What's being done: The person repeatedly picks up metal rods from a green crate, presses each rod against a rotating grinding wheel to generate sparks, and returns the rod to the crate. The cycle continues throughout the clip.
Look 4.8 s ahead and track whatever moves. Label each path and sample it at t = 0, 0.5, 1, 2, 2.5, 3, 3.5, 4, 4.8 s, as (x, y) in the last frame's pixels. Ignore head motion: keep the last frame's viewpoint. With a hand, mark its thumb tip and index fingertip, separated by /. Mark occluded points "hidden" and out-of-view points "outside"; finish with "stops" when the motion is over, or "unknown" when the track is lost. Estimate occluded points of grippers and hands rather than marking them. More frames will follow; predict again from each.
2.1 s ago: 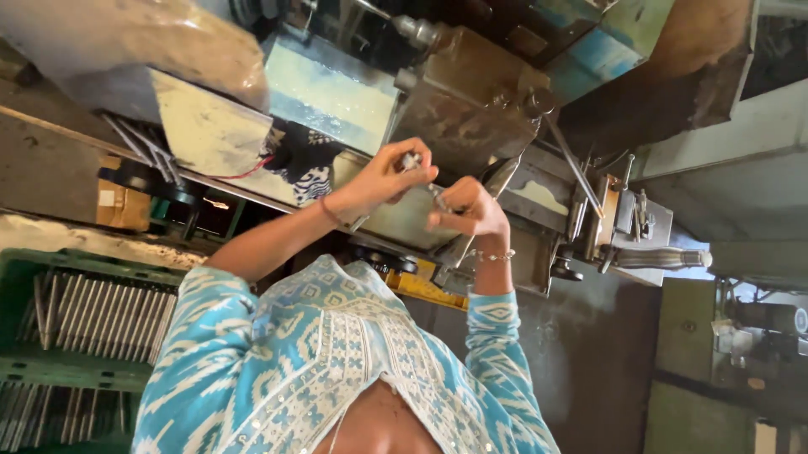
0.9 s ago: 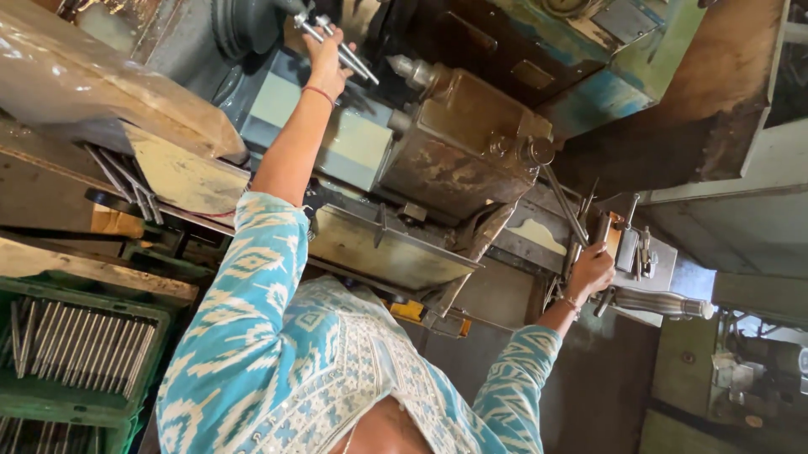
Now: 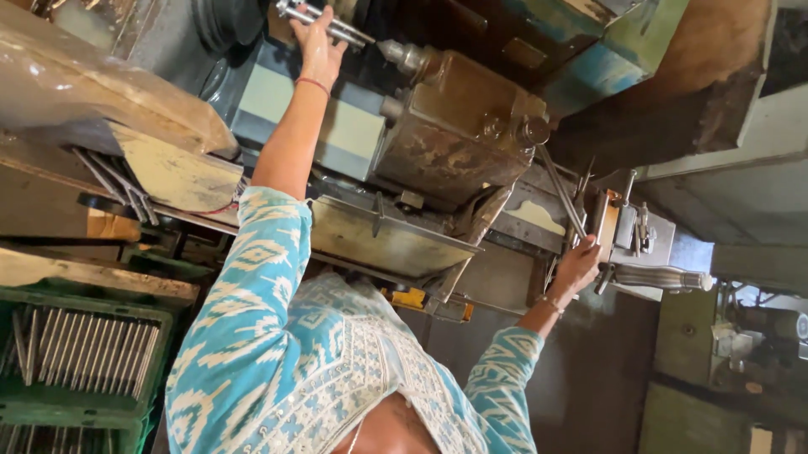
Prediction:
steel rod: (340, 24) (342, 34) (344, 47) hidden hidden hidden hidden hidden hidden
steel rod: (326, 28) (350, 28) (202, 217) (28, 419) outside (12, 393) (46, 435) (4, 453) outside
metal ring clamp with screw: (284, 8) (266, 81) (245, 168) (98, 331) (56, 357) (18, 321) (83, 305) (107, 341) (67, 362)
flat metal snap gauge: (377, 214) (377, 214) (377, 214) (129, 326) (147, 335) (297, 249) (362, 213) stops
left hand: outside outside (272, 168)/(267, 178) (67, 303)/(76, 290) (35, 331)/(48, 340) (11, 307)/(33, 305) (69, 296)/(107, 291) (127, 315)/(136, 334) (75, 324)/(92, 345)
right hand: (590, 235)/(588, 241) (484, 311)/(472, 309) (494, 278)/(495, 273) (148, 303)/(162, 298) (157, 311)/(170, 305) (313, 224)/(318, 219) (323, 208)/(322, 202) (160, 318)/(162, 325) (92, 350)/(97, 325)

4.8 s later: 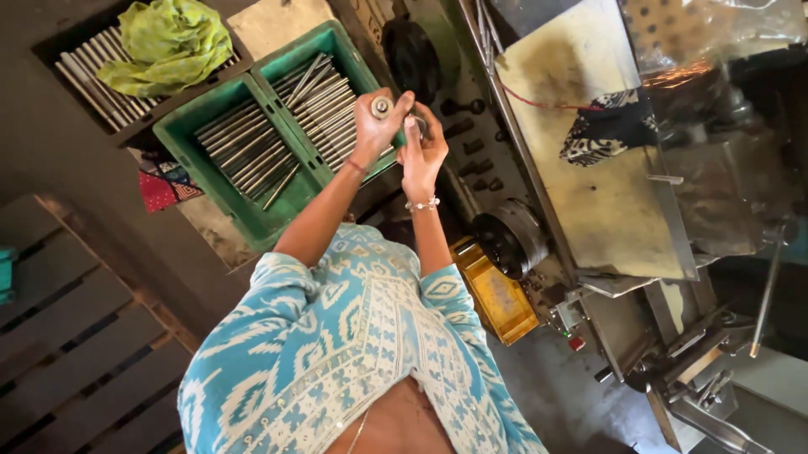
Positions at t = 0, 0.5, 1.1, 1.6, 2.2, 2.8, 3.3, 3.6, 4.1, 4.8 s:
steel rod: (380, 110) (339, 117) hidden hidden hidden hidden hidden hidden hidden hidden
steel rod: (282, 187) (282, 185) (283, 183) (284, 183) (293, 186) (330, 149) (470, 203) (476, 211) (463, 212) (530, 198)
metal ring clamp with screw: (389, 111) (489, 109) (491, 207) (488, 208) (485, 225) (466, 194) (492, 184) (473, 207) (494, 198) (523, 195)
left hand: (411, 92)/(393, 116) (351, 123)/(351, 96) (279, 182)/(275, 187) (273, 172)/(273, 183) (307, 198)/(295, 207) (338, 121)/(334, 127) (490, 189)/(493, 174) (474, 225)/(486, 204) (505, 217)/(495, 210) (529, 222)/(523, 213)
right hand: (412, 117)/(415, 105) (499, 128)/(500, 122) (502, 221)/(501, 217) (494, 223)/(495, 218) (489, 239)/(490, 235) (478, 211)/(476, 205) (506, 209)/(504, 201) (497, 213)/(477, 218) (492, 224)/(503, 227) (510, 235)/(503, 236)

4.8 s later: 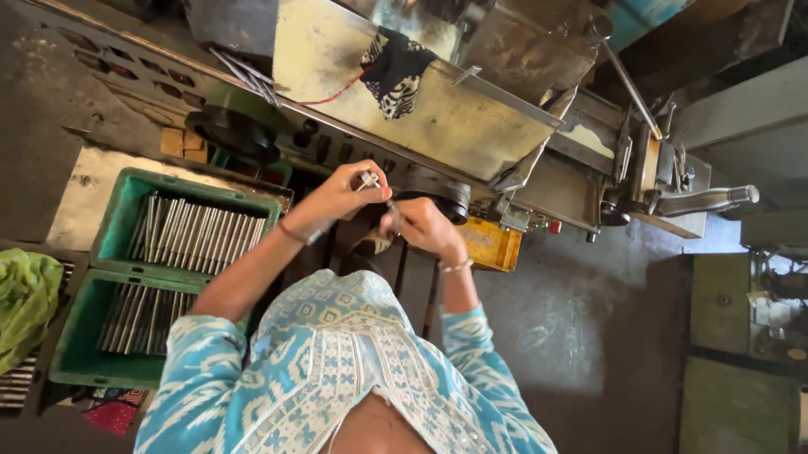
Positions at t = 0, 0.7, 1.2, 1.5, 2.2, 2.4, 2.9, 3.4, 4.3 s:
steel rod: hidden hidden outside outside outside outside outside outside (422, 9)
steel rod: (364, 187) (460, 100) (461, 17) outside outside outside outside outside outside
metal ring clamp with screw: (370, 182) (461, 103) outside outside outside outside outside outside hidden
steel tailstock lever: (631, 88) (631, 88) (631, 78) (615, 98) (617, 100) (617, 101) (620, 95) (616, 99) (630, 87)
left hand: (391, 198)/(383, 195) (482, 115)/(468, 108) outside outside outside outside outside outside outside/(421, 12)
right hand: (388, 219)/(388, 222) (482, 144)/(479, 150) (615, 80)/(616, 89) (647, 122)/(640, 148) (655, 132)/(647, 150) (655, 134)/(645, 152) (658, 132)/(644, 151) (647, 143)/(635, 162) (516, 240)/(506, 244)

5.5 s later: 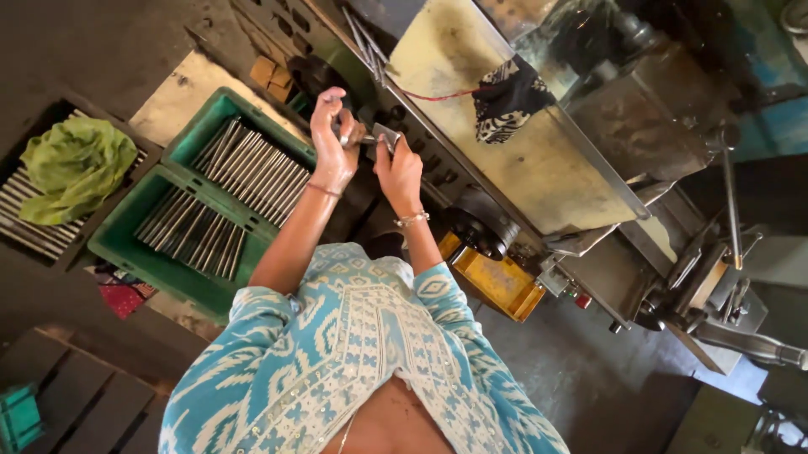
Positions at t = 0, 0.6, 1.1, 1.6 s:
steel rod: (360, 137) (364, 159) (298, 135) (325, 141)
metal ring clamp with screw: (336, 126) (292, 119) (259, 113) (333, 132)
flat metal snap gauge: (386, 136) (392, 162) (596, 138) (584, 147)
left hand: (335, 102)/(340, 98) (327, 124)/(324, 125) (281, 105)/(285, 115) (341, 126)/(338, 132)
right hand: (381, 138)/(385, 143) (390, 155)/(397, 160) (588, 126)/(593, 130) (410, 160)/(409, 156)

